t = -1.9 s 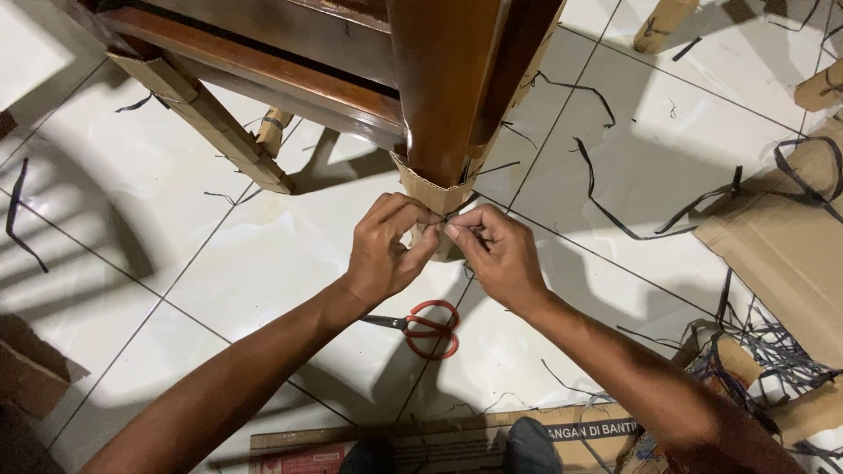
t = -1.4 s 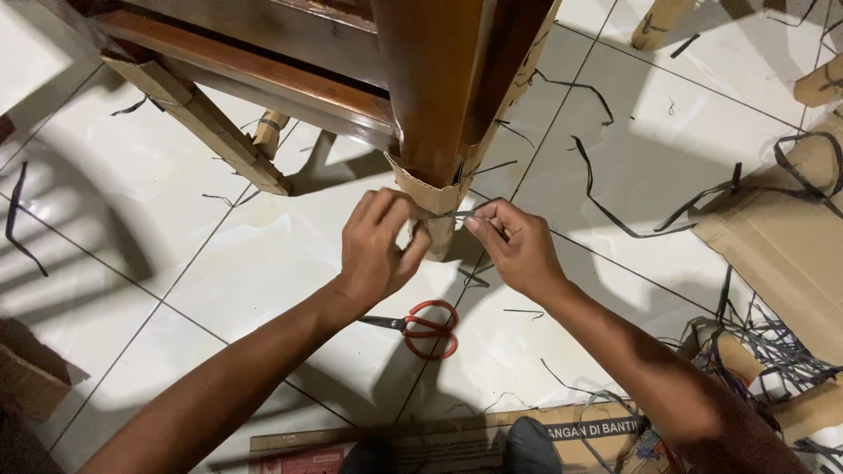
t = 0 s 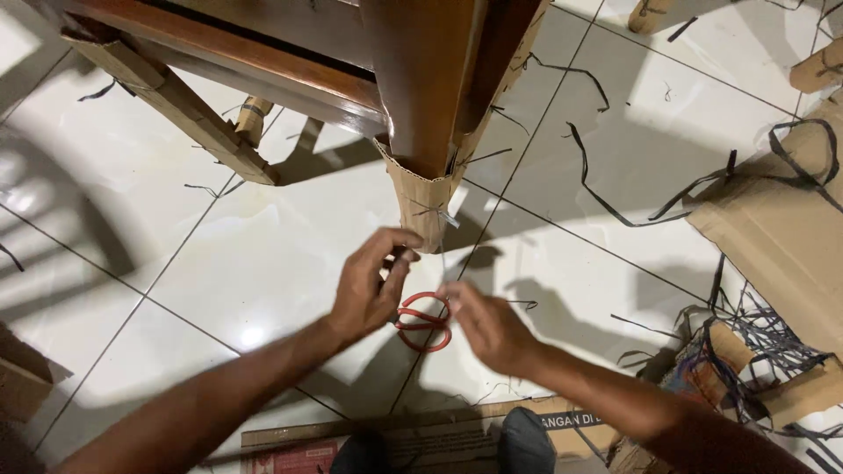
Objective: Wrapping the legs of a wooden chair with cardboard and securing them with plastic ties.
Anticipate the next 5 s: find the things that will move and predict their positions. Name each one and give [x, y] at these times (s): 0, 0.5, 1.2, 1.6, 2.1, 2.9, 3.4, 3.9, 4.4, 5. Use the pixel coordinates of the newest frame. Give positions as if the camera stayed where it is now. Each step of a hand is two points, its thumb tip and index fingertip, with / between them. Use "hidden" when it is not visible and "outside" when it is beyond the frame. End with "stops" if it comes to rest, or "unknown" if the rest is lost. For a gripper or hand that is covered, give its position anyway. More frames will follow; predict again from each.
red-handled scissors: [410, 320] [407, 320] [439, 336] [490, 325] [487, 281] [474, 263] [465, 260] [472, 302] [483, 333] [483, 333]
black plastic tie: hidden hidden hidden hidden hidden hidden hidden [397, 257] [422, 263] [404, 239]
left hand: [409, 253]/[421, 242] [404, 230]/[412, 235] [400, 237]/[414, 230] [400, 241]/[417, 237] [408, 247]/[420, 242] [408, 242]/[420, 240] [404, 243]/[416, 240] [390, 264]/[402, 261] [419, 250]/[422, 250] [409, 237]/[390, 220]
right hand: [458, 311]/[441, 303] [441, 329]/[439, 325] [458, 363]/[469, 359] [493, 344]/[475, 326] [491, 295]/[467, 282] [479, 272]/[466, 267] [468, 274]/[455, 262] [480, 324]/[474, 299] [429, 318]/[426, 300] [509, 260]/[498, 257]

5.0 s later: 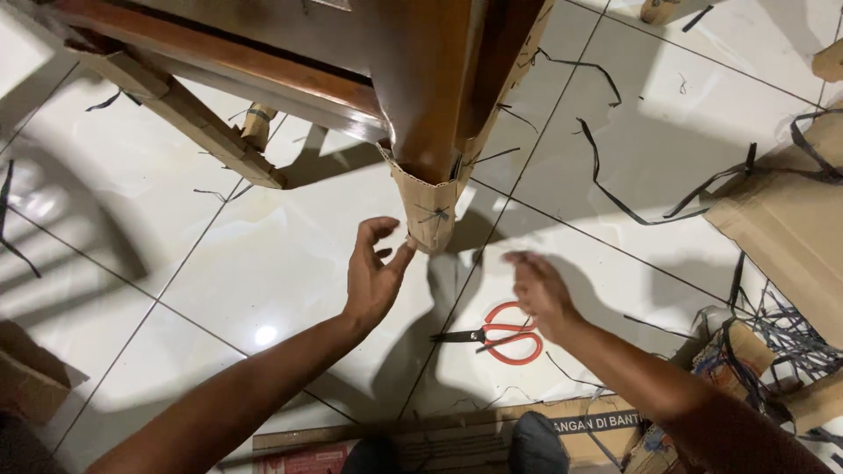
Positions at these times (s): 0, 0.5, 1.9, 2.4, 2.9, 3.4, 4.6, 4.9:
black plastic tie: [410, 242] [453, 239] [450, 242] [450, 252] [459, 253] [442, 237] [424, 265] [418, 259]
left hand: [415, 241]/[395, 223] [462, 227]/[421, 185] [442, 240]/[439, 215] [435, 240]/[435, 192] [431, 241]/[407, 201] [428, 237]/[404, 237] [421, 257]/[427, 277] [421, 263]/[424, 281]
right hand: [518, 261]/[507, 259] [439, 248]/[450, 243] [455, 188]/[456, 177] [450, 185]/[450, 188] [451, 196]/[455, 206] [462, 239]/[452, 240] [432, 293]/[432, 295] [415, 250]/[415, 247]

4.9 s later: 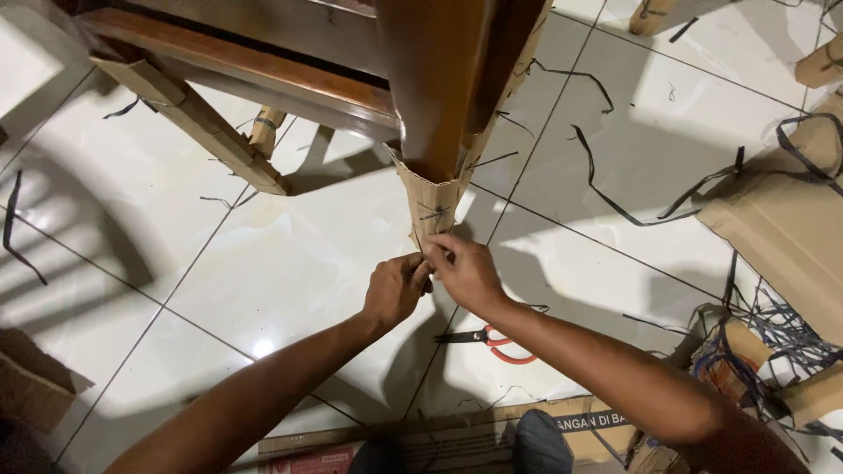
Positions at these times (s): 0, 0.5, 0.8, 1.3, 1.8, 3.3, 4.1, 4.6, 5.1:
black plastic tie: [425, 258] [434, 259] [432, 248] [438, 243] [442, 243] [440, 247] [442, 238] stops
left hand: [428, 262]/[431, 280] [435, 269]/[439, 274] [430, 247]/[429, 251] [442, 245]/[442, 250] [440, 248]/[437, 241] [438, 254]/[436, 257] [426, 252]/[431, 251] [421, 239]/[417, 244] [432, 262]/[423, 266]
right hand: [423, 248]/[422, 246] [437, 245]/[434, 248] [450, 256]/[439, 245] [451, 249]/[438, 241] [449, 242]/[448, 241] [450, 251]/[445, 247] [461, 250]/[458, 249] [459, 229]/[459, 234] [462, 229]/[465, 243]

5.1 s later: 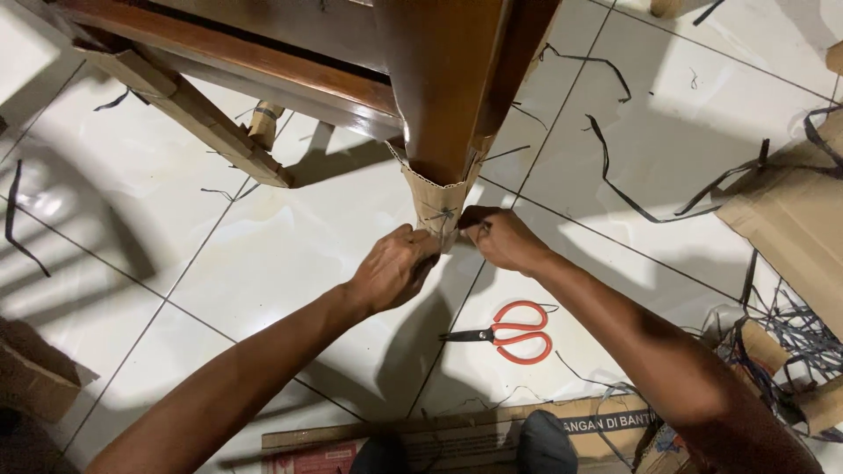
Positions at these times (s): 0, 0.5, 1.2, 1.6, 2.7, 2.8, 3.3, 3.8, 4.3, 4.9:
left hand: [437, 263]/[427, 267] [453, 268]/[445, 271] [455, 255]/[441, 270] [447, 264]/[437, 283] [433, 256]/[432, 276] [433, 256]/[439, 274] [432, 247]/[422, 265] [431, 247]/[436, 267] [437, 250]/[442, 260] [435, 247]/[440, 255]
right hand: [468, 228]/[471, 242] [461, 222]/[469, 236] [470, 230]/[475, 246] [473, 259]/[463, 259] [475, 256]/[473, 262] [475, 259]/[472, 265] [483, 239]/[481, 252] [486, 257]/[462, 244] [464, 252]/[446, 248] [442, 244]/[439, 246]

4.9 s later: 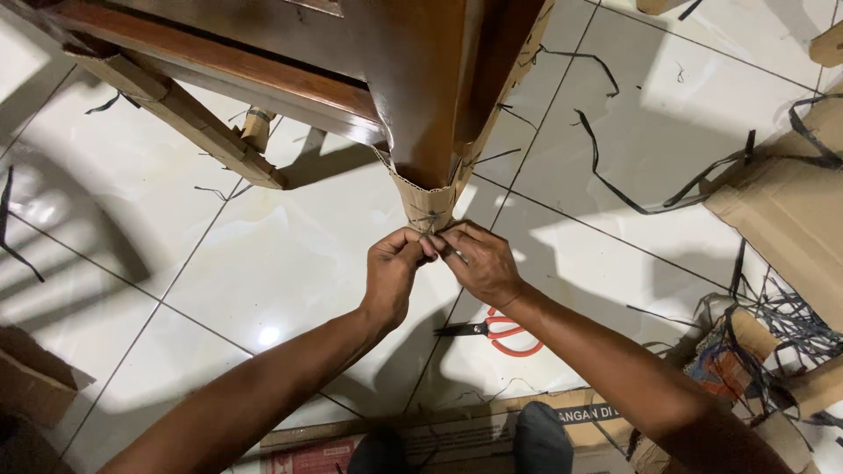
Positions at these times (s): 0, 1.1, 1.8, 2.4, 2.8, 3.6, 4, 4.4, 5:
right hand: [436, 241]/[433, 243] [450, 250]/[450, 244] [447, 251]/[448, 249] [453, 239]/[456, 238] [453, 235]/[459, 235] [450, 245]/[446, 237] [445, 250]/[442, 240] [445, 250]/[440, 240] [453, 251]/[454, 244]

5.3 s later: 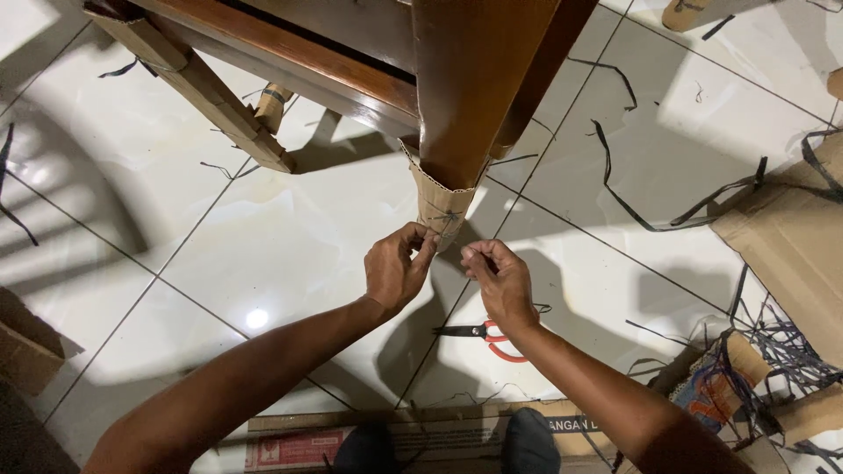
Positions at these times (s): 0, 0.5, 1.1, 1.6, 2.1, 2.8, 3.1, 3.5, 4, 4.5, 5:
red-handled scissors: [493, 332] [493, 332] [493, 332] [493, 332] [493, 332] [492, 330] [497, 334] [491, 358] stops
black plastic tie: hidden hidden hidden hidden hidden hidden hidden [664, 330] [667, 338] [544, 312] [468, 283]
left hand: [434, 240]/[431, 245] [429, 235]/[425, 240] [435, 237]/[430, 244] [435, 242]/[430, 244] [429, 242]/[423, 243] [436, 255]/[426, 239] [446, 257]/[422, 223] [428, 245]/[425, 235] [451, 304]/[444, 287] [510, 314]/[537, 280] [399, 271]/[389, 276]
right hand: [468, 251]/[466, 250] [469, 256]/[467, 262] [466, 270]/[458, 262] [473, 272]/[458, 273] [448, 304]/[434, 298] [488, 333]/[484, 329] [506, 346]/[493, 332] [513, 356]/[496, 351] [669, 337]/[673, 334] [531, 310]/[531, 312] [525, 296]/[522, 305]

